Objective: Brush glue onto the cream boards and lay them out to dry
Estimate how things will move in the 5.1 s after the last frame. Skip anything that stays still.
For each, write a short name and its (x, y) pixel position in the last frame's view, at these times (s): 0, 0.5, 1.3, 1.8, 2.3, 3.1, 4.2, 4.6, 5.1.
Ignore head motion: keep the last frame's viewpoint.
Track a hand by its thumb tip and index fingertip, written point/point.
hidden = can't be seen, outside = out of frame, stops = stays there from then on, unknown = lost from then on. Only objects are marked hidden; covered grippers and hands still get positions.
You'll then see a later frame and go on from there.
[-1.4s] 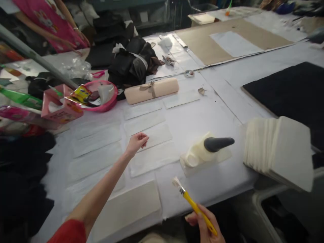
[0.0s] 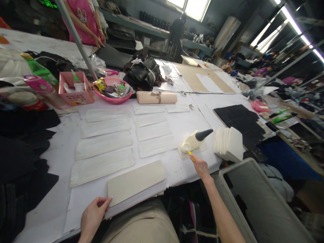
yellow-handled glue brush: (191, 156) (196, 156) (131, 200) (165, 184) (131, 196) (128, 184) (140, 188) (152, 192) (156, 188)
right hand: (189, 159)/(190, 157) (199, 156)/(199, 156) (138, 199)/(137, 196) (165, 187)/(166, 183) (136, 197)/(136, 193) (133, 185)/(134, 182) (144, 194)/(144, 189) (156, 195)/(155, 192) (161, 192)/(161, 187)

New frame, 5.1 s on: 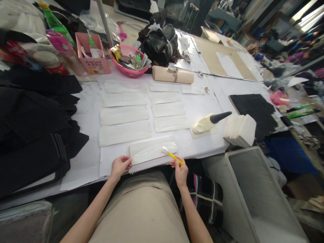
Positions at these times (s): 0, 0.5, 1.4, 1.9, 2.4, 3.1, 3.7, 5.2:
yellow-handled glue brush: (173, 156) (180, 151) (152, 161) (139, 157) (154, 159) (173, 147) (186, 158) (146, 165)
right hand: (178, 159)/(176, 157) (182, 155)/(181, 152) (156, 164)/(153, 160) (141, 163)/(138, 161) (159, 162)/(157, 160) (176, 151)/(175, 149) (185, 161)/(183, 157) (151, 167)/(148, 163)

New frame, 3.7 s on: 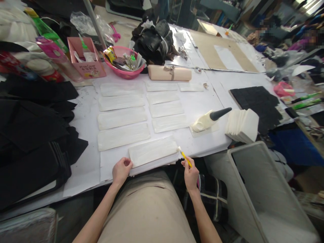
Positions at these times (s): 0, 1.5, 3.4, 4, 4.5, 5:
yellow-handled glue brush: (185, 158) (144, 168) hidden hidden (205, 147) (152, 153)
cream board: (153, 151) (152, 151) (201, 95) (195, 97) stops
left hand: (131, 162)/(130, 164) (127, 165)/(126, 166) (197, 91)/(192, 91) (186, 98)/(185, 98) (172, 116)/(169, 117) (131, 161)/(128, 164)
right hand: (184, 161)/(183, 157) (149, 170)/(147, 166) unknown

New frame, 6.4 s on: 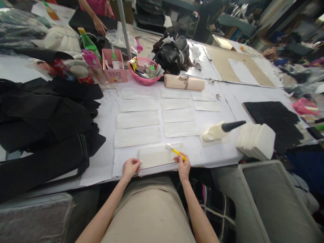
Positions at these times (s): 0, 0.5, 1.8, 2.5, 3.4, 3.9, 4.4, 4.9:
yellow-handled glue brush: (177, 152) (155, 162) (154, 171) (189, 164) (179, 165) (185, 157) (169, 163) (169, 157)
right hand: (180, 155)/(179, 153) (160, 165)/(158, 162) (158, 177)/(155, 173) (191, 167)/(190, 165) (179, 170)/(176, 166) (187, 160)/(185, 158) (170, 166)/(167, 164) (174, 157)/(172, 157)

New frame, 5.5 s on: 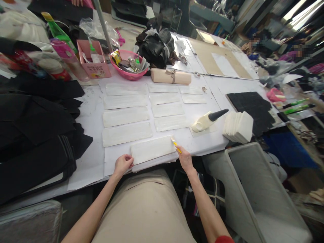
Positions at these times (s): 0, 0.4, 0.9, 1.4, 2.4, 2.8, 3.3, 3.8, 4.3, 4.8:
yellow-handled glue brush: (177, 146) (179, 147) (155, 160) (143, 158) (226, 147) (237, 147) (237, 142) (237, 138) (236, 131) (230, 113)
cream board: (153, 149) (153, 149) (153, 149) (154, 150) (182, 112) (221, 81) (204, 105) (201, 109) stops
left hand: (134, 158)/(133, 160) (134, 158)/(133, 160) (134, 158)/(132, 160) (134, 159)/(132, 160) (175, 114)/(166, 116) (222, 82)/(217, 82) (195, 107)/(193, 107) (189, 109)/(189, 108) (188, 110)/(189, 110) (188, 110)/(188, 111)
right hand: (178, 149)/(174, 146) (180, 150)/(177, 148) (161, 162)/(158, 160) (145, 164)/(142, 161) (237, 150)/(231, 148) (244, 149)/(241, 149) unknown

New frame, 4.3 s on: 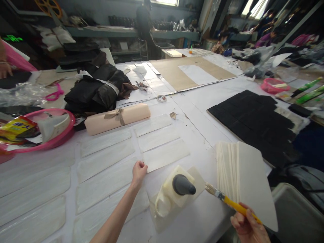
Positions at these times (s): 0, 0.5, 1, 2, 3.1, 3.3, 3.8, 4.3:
yellow-handled glue brush: (233, 204) (207, 169) (160, 142) (149, 139) (176, 129) (173, 133) (168, 133) (166, 137)
left hand: (145, 166)/(144, 167) (143, 167)/(144, 168) (138, 159)/(143, 154) stops
right hand: (248, 209)/(241, 204) (220, 171)/(215, 168) (163, 137)/(163, 139) (151, 135)/(153, 137) (175, 132)/(174, 131) (173, 135)/(171, 134) (170, 135)/(168, 135) (168, 138)/(166, 138)

